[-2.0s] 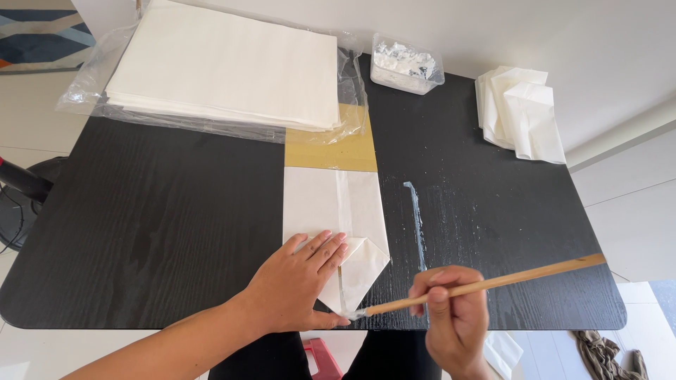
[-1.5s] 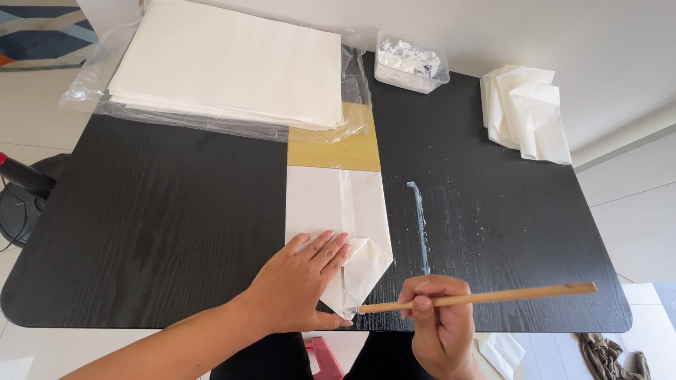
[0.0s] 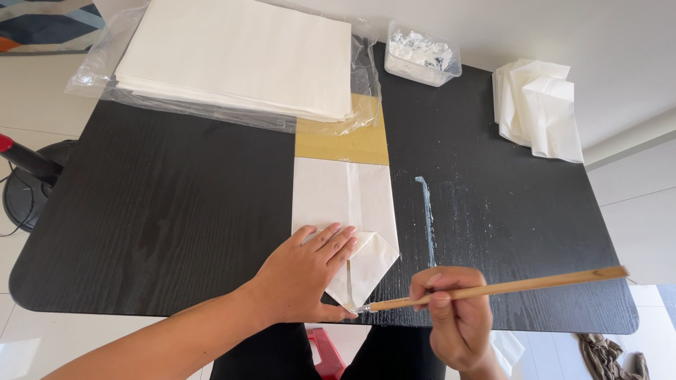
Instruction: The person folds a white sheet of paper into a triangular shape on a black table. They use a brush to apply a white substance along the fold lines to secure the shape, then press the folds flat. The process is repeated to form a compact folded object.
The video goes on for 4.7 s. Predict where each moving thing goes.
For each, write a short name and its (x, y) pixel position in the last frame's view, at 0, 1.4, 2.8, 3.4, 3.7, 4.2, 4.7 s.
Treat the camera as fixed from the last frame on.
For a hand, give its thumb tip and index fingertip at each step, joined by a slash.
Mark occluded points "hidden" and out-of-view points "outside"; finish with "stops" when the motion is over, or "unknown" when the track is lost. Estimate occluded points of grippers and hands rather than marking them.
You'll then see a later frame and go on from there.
wooden-handled glue brush: (490, 289) (463, 262) (486, 269) (489, 271) (487, 270) (515, 277) (485, 270)
right hand: (441, 293)/(434, 287) (415, 267)/(432, 262) (440, 276)/(448, 271) (440, 273)/(449, 270) (449, 272)/(456, 267) (462, 276)/(470, 272) (441, 270)/(448, 266)

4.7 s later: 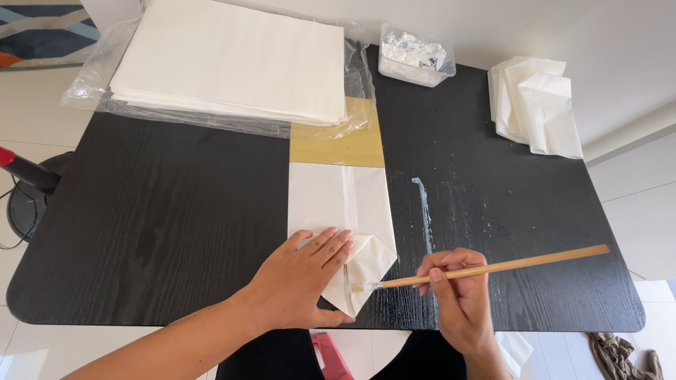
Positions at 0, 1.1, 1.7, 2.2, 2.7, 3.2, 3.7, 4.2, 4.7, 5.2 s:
wooden-handled glue brush: (481, 270) (469, 285) (469, 271) (521, 315) (493, 318) (471, 289) (482, 285) (492, 290) (520, 285) (540, 88)
left hand: (350, 320)/(351, 242) (350, 320)/(350, 242) (351, 319)/(350, 241) (351, 339)/(350, 241) (347, 341)/(350, 242) (347, 338)/(350, 242) (346, 336)/(351, 242) (347, 336)/(351, 241) (347, 336)/(352, 241) (338, 285)/(354, 247)
right hand: (437, 272)/(443, 267) (402, 288)/(407, 275) (426, 275)/(430, 267) (448, 299)/(456, 291) (418, 308)/(423, 300) (424, 287)/(430, 280) (440, 285)/(444, 279) (448, 291)/(454, 280) (468, 281)/(476, 273) (507, 78)/(500, 80)

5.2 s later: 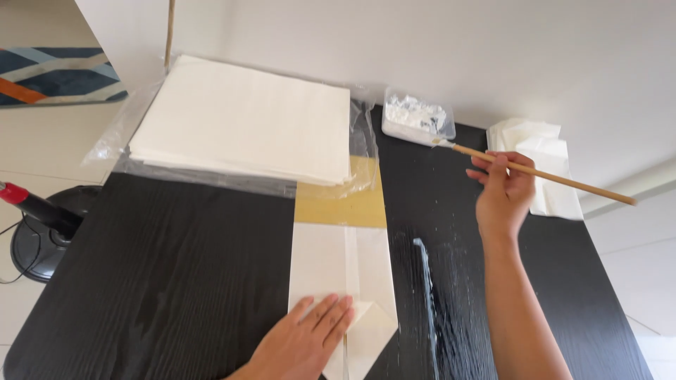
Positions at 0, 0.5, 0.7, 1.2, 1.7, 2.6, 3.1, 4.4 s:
wooden-handled glue brush: (533, 172) (455, 142) stops
folded white paper bag: (342, 296) (341, 288) (339, 294) (333, 327) (332, 341) (330, 327) (330, 329) (331, 334)
left hand: (335, 352)/(353, 311) (341, 349)/(349, 315) (340, 354)/(346, 323) outside/(342, 356) outside/(343, 362) outside/(335, 350) (329, 377)/(332, 350) (330, 376)/(348, 352)
right hand: (502, 156)/(496, 156) (442, 135)/(445, 130) (437, 151)/(464, 133) (397, 365)/(396, 306) outside/(365, 354) (336, 378)/(349, 342) (339, 370)/(345, 345) (338, 356)/(334, 353)

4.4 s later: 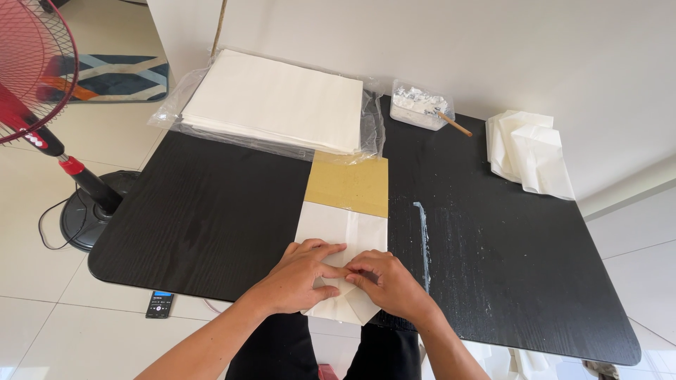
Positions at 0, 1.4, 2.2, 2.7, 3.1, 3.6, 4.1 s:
folded white paper bag: (341, 260) (334, 273) (340, 275) (335, 270) (336, 268) (339, 260) (331, 292)
yellow cardboard template: (349, 184) (348, 191) (370, 198) (364, 198) (366, 199) (375, 179) (350, 234)
left hand: (339, 292)/(354, 277) (335, 335)/(337, 309) (326, 361)/(330, 309) (328, 311)/(330, 293) (332, 342)/(332, 315) (323, 320)/(345, 298) (326, 313)/(328, 305)
right hand: (346, 275)/(343, 275) (364, 166)/(378, 161) (393, 176)/(403, 178) (388, 178)/(399, 181) (388, 172)/(398, 181) (404, 162)/(414, 168) (366, 292)/(367, 264)

